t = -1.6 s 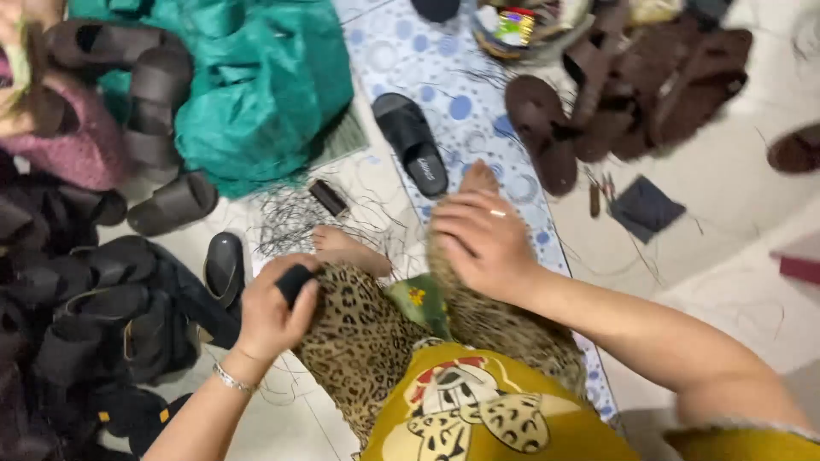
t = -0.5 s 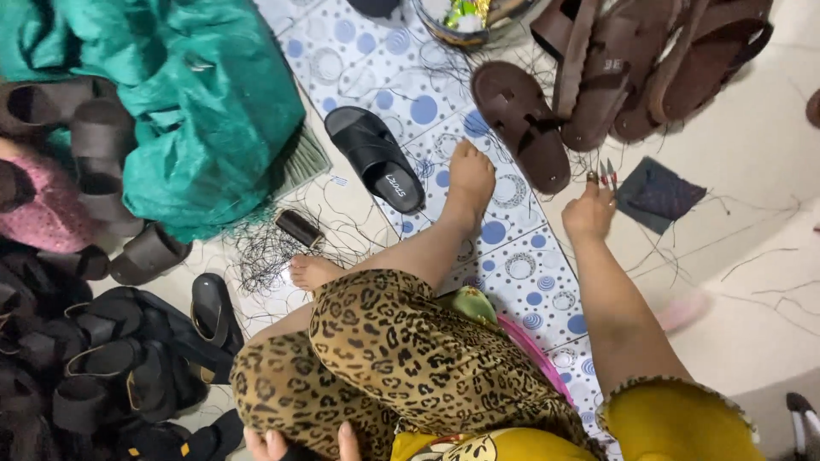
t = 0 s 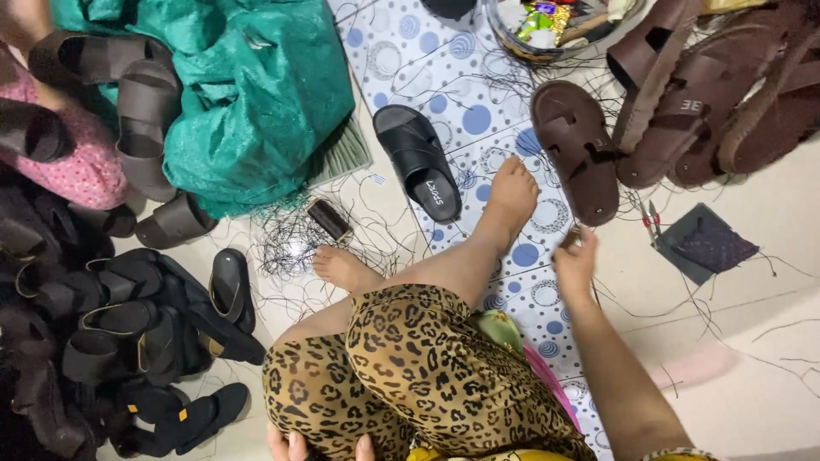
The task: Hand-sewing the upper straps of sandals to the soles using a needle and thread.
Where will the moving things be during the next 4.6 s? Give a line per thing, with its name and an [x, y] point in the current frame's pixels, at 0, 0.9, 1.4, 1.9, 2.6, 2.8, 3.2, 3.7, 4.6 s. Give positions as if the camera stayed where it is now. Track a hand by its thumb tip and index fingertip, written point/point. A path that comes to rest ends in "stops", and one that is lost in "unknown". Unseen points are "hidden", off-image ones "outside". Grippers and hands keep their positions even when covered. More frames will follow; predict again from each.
black slide sandal: [418, 163] [421, 149] [637, 330] [428, 440] [443, 411] [406, 431] [388, 435] [390, 418] [415, 437]
wooden-handled sewing awl: [575, 238] [444, 129] outside [522, 434] [591, 388] [505, 401] outside [526, 391] [498, 425]
left hand: [532, 195]/[528, 186] [347, 432]/[313, 435] outside/[301, 449] outside [357, 452]/[352, 456] outside outside outside/[434, 446] outside
right hand: [557, 251]/[585, 230] [449, 144]/[444, 130] [750, 413]/outside outside/[471, 448] [543, 447]/[548, 417] [470, 441]/[477, 417] outside [469, 437]/[465, 430] [462, 451]/[460, 435]

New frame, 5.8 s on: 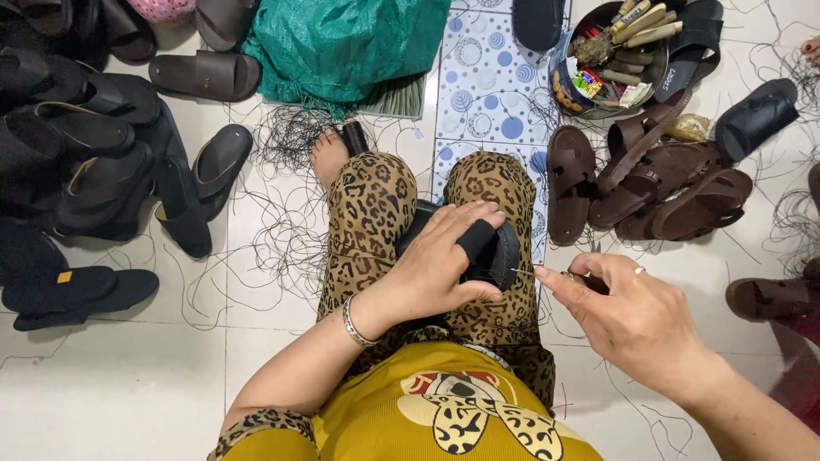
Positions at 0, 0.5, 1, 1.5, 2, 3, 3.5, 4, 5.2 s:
black slide sandal: [471, 246] [465, 244] [462, 244] [456, 240] [459, 246] [463, 236] [463, 236] [463, 236] [463, 244]
wooden-handled sewing awl: [577, 279] [571, 288] [534, 264] [533, 267] [607, 282] [593, 280] [547, 285] [557, 305] [562, 283]
black sewing thread: hidden hidden hidden [495, 268] [543, 274] [524, 265] [434, 227] [442, 247] [520, 271]
left hand: [503, 302]/[502, 216] [506, 299]/[503, 218] [504, 297]/[502, 212] [495, 310]/[497, 300] [492, 264]/[501, 228] [474, 274]/[485, 251] [364, 213]/[410, 204] [326, 177]/[359, 195] [474, 268]/[434, 280]
right hand: [575, 294]/[546, 273] [587, 301]/[536, 274] [529, 272]/[522, 265] [532, 279]/[538, 267] [622, 316]/[572, 275] [585, 254]/[584, 260] [530, 284]/[517, 258] [518, 307]/[520, 280] [570, 260]/[561, 272]

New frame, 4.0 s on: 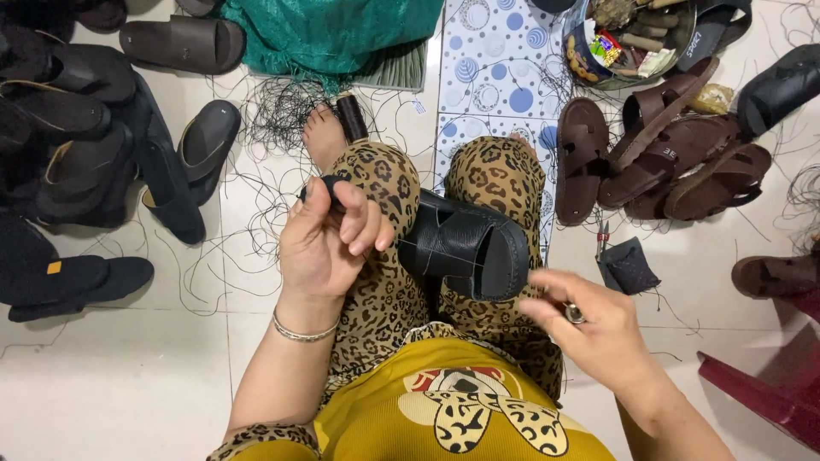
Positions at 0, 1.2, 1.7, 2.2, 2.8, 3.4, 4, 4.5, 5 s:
black slide sandal: [466, 248] [469, 247] [470, 254] [470, 254] [473, 250] [466, 252] [483, 270] [485, 272] [470, 245]
wooden-handled sewing awl: [569, 311] [575, 289] [643, 284] [573, 282] [527, 273] [616, 281] [585, 278] [587, 280] [543, 279]
black sewing thread: [448, 255] [530, 277] [512, 278] [489, 278] [487, 274] [486, 271] [519, 271] [518, 269] [503, 273]
left hand: [319, 185]/[357, 207] [481, 275]/[438, 285] [407, 253]/[412, 240] [463, 255]/[439, 212] [510, 295]/[495, 234] [440, 281]/[429, 290] [512, 268]/[519, 251] [519, 258]/[500, 248] [496, 294]/[470, 303]
right hand: [527, 312]/[529, 283] [585, 266]/[574, 277] [605, 288]/[615, 252] [577, 306]/[536, 272] [529, 288]/[536, 264] [616, 317]/[583, 264] [588, 297]/[549, 273] [585, 298]/[548, 272] [547, 291]/[554, 276]

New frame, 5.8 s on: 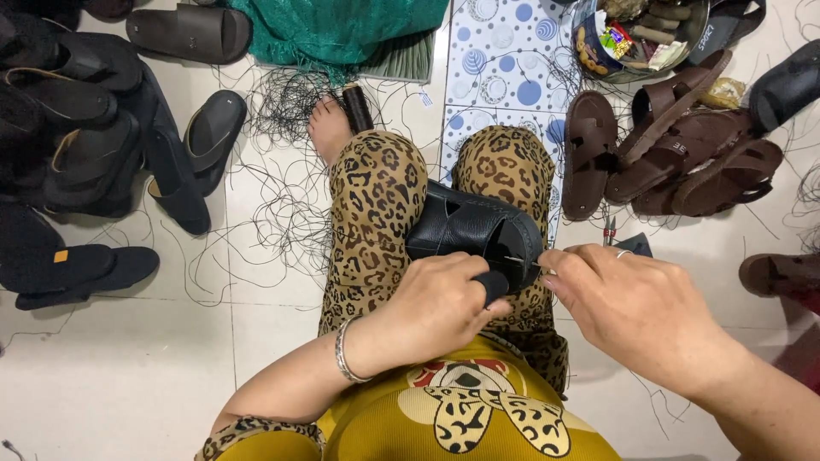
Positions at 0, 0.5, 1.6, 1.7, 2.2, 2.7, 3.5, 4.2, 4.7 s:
wooden-handled sewing awl: [543, 268] [569, 268] [581, 269] [583, 267] [532, 263] [600, 268] [584, 271] [538, 265] [630, 278]
black sewing thread: [512, 260] [519, 261] [514, 272] [512, 269] [505, 256] [496, 259] [481, 264] [508, 252] [573, 269]
left hand: [512, 314]/[462, 310] [504, 275]/[516, 264] [495, 275]/[479, 245] [505, 283]/[498, 264] [494, 285]/[477, 307] [502, 272]/[513, 250] [439, 214]/[428, 210] [472, 292]/[481, 286] [491, 252]/[498, 233]
right hand: [552, 281]/[554, 263] [580, 285]/[558, 257] [584, 283]/[542, 258] [587, 284]/[540, 255] [541, 272]/[542, 255] [609, 295]/[564, 254] [584, 288]/[546, 263] [545, 279]/[542, 254] [650, 296]/[627, 252]

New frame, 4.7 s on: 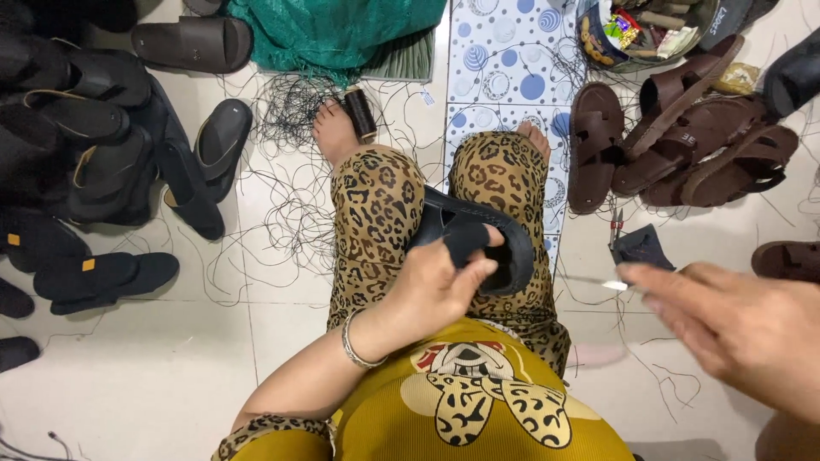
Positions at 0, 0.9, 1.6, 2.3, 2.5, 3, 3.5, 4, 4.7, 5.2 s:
wooden-handled sewing awl: [628, 286] [593, 322] [771, 253] [576, 274] [618, 275] [580, 273] [599, 277] [547, 268] [646, 273] [596, 322]
black sewing thread: [570, 278] [571, 288] [473, 282] [462, 252] [463, 257] [466, 268] hidden hidden [564, 270] [559, 292]
left hand: [490, 262]/[496, 243] [483, 276]/[487, 243] [440, 301]/[401, 312] [346, 181]/[386, 205] [528, 288]/[516, 256] [268, 187]/[257, 185] [525, 297]/[487, 268] [518, 293]/[501, 221] [499, 261]/[513, 244] [477, 243]/[486, 223]
right hand: [647, 303]/[625, 261] [557, 295]/[539, 295] [810, 185]/[785, 207] [578, 236]/[571, 264] [596, 264]/[573, 274] [572, 302]/[542, 261] [618, 312]/[548, 267] [547, 284]/[546, 256] [645, 309]/[597, 256] [582, 302]/[582, 321]

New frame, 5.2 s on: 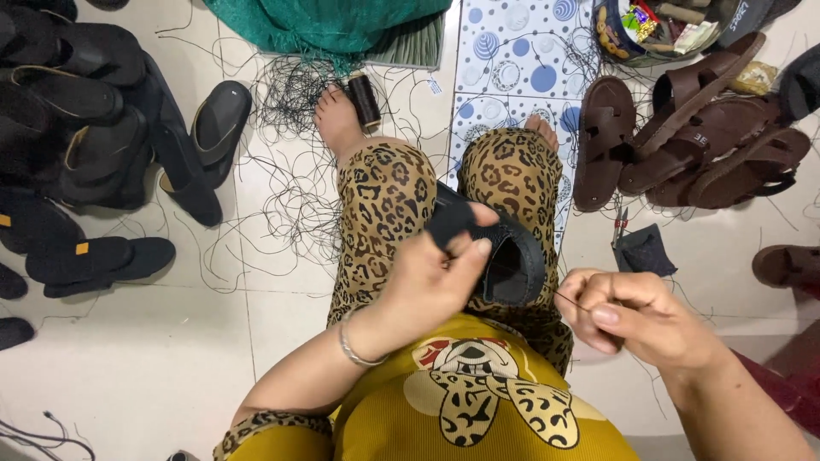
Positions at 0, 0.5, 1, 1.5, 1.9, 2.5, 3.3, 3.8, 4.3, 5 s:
wooden-handled sewing awl: [607, 333] [767, 261] [603, 295] [657, 279] [587, 274] [548, 267] [662, 271] [618, 327] [605, 301] [590, 269]
black sewing thread: [570, 301] [496, 272] [474, 246] [468, 257] [465, 263] [503, 265] [573, 268] [569, 292] [479, 287] [468, 251]
left hand: [487, 247]/[497, 226] [455, 280]/[449, 291] [308, 181]/[343, 202] [520, 291]/[490, 282] [296, 175]/[270, 179] [532, 296]/[510, 231] [500, 261]/[511, 247] [479, 253]/[487, 231] [439, 301]/[429, 299] [357, 196]/[387, 211]
right hand: [594, 312]/[592, 330] [761, 206]/[761, 224] [572, 294]/[554, 295] [615, 286]/[602, 258] [600, 299]/[552, 262] [557, 286]/[557, 259] [679, 302]/[613, 257] [582, 304]/[570, 314] unknown

